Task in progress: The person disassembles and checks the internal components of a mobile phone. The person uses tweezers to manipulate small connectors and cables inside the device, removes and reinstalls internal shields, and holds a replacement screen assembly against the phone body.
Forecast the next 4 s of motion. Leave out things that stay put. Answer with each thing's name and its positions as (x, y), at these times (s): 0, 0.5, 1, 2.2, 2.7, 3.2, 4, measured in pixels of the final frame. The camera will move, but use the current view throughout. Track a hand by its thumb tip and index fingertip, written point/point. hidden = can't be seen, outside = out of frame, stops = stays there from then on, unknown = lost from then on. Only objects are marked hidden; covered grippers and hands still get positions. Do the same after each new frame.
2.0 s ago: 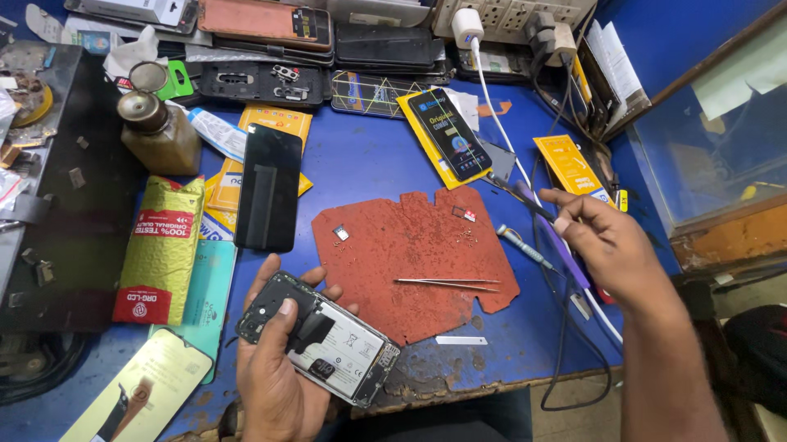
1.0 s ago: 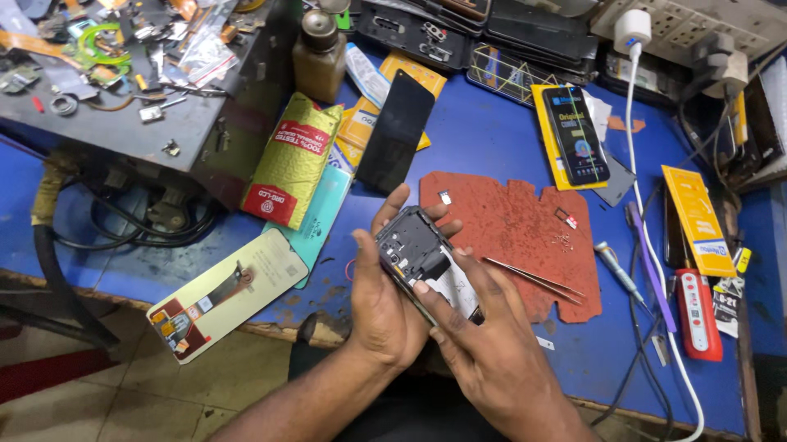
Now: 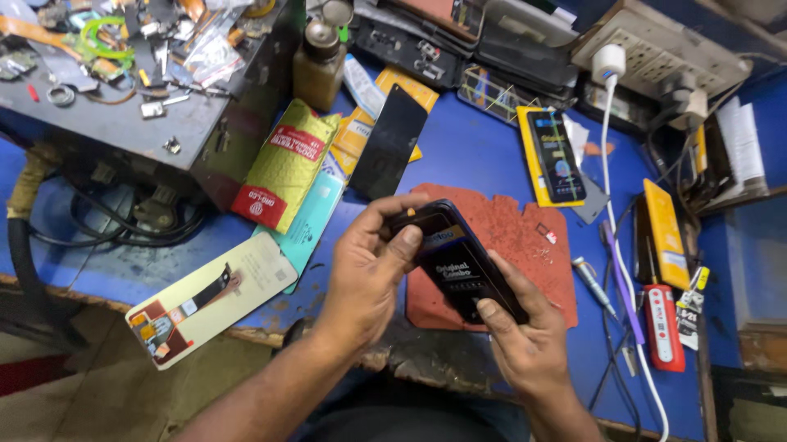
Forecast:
black smartphone with printed screen film: (455, 263) (471, 253) (480, 266) (438, 255) (429, 246) (427, 233) (508, 257)
left hand: (418, 233)/(420, 201) (440, 246)/(454, 227) (438, 260)/(469, 245) (443, 248)/(416, 227) (421, 228)/(387, 203) (402, 207)/(371, 177) (493, 269)/(501, 214)
right hand: (484, 306)/(491, 258) (498, 275)/(516, 242) (503, 272)/(519, 244) (462, 275)/(480, 257) (467, 285)/(480, 276) (480, 291)/(495, 277) (553, 274)/(553, 244)

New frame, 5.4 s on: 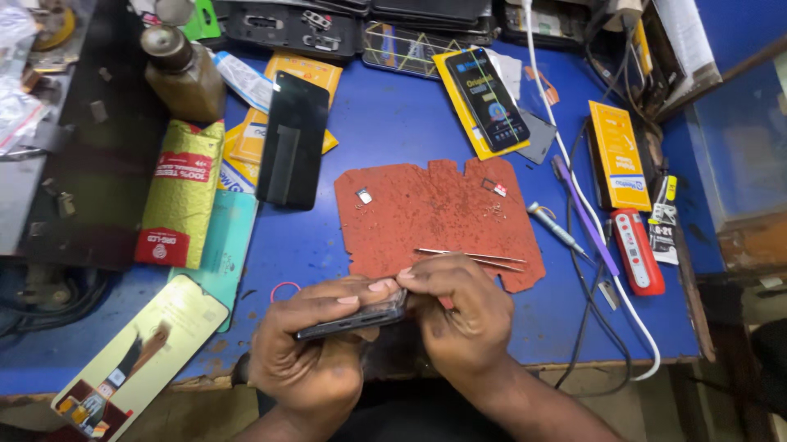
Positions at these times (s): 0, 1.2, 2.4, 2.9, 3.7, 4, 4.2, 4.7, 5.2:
black smartphone with printed screen film: (354, 319) (317, 266) (240, 334) (247, 321) (317, 317) (343, 322) (356, 329) (378, 322) (379, 319)
small SIM tray with white card: (364, 195) (364, 195) hidden (385, 192) (398, 203) hidden hidden hidden hidden
left hand: (361, 301)/(340, 301) (247, 264)/(245, 240) (291, 321)/(275, 290) (297, 316)/(284, 281) (339, 321)/(343, 281) (343, 329)/(362, 289) (355, 337)/(380, 293) (359, 339)/(390, 292) (362, 333)/(386, 295)
right hand: (414, 289)/(412, 281) (410, 308)/(430, 284) (365, 201)/(359, 165) (390, 194)/(387, 178) (400, 209)/(404, 191) (420, 299)/(411, 285) (407, 319)/(383, 297) (430, 327)/(407, 285) (419, 316)/(398, 279)

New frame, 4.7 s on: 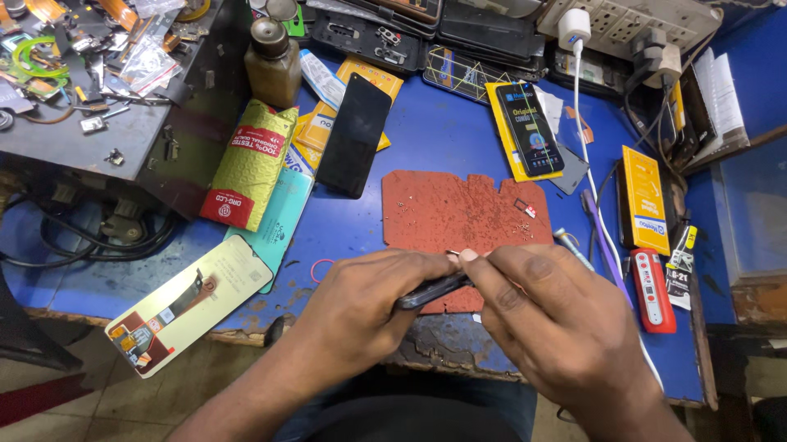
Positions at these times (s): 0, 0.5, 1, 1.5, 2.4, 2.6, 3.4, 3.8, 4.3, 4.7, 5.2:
black smartphone with printed screen film: (430, 291) (431, 289) (429, 284) (460, 294) (446, 278) (442, 275) (449, 258) stops
left hand: (409, 306)/(448, 264) (413, 301)/(442, 268) (430, 296)/(456, 256) (441, 308)/(460, 190) (431, 284)/(433, 236) (429, 280)/(429, 226) (431, 237)/(437, 223) stops
right hand: (482, 297)/(473, 253) (470, 289)/(461, 251) (496, 296)/(479, 272) (492, 301)/(504, 286) (484, 301)/(482, 263) (477, 294)/(477, 257) (481, 283)/(494, 244) (480, 285)/(491, 246) stops

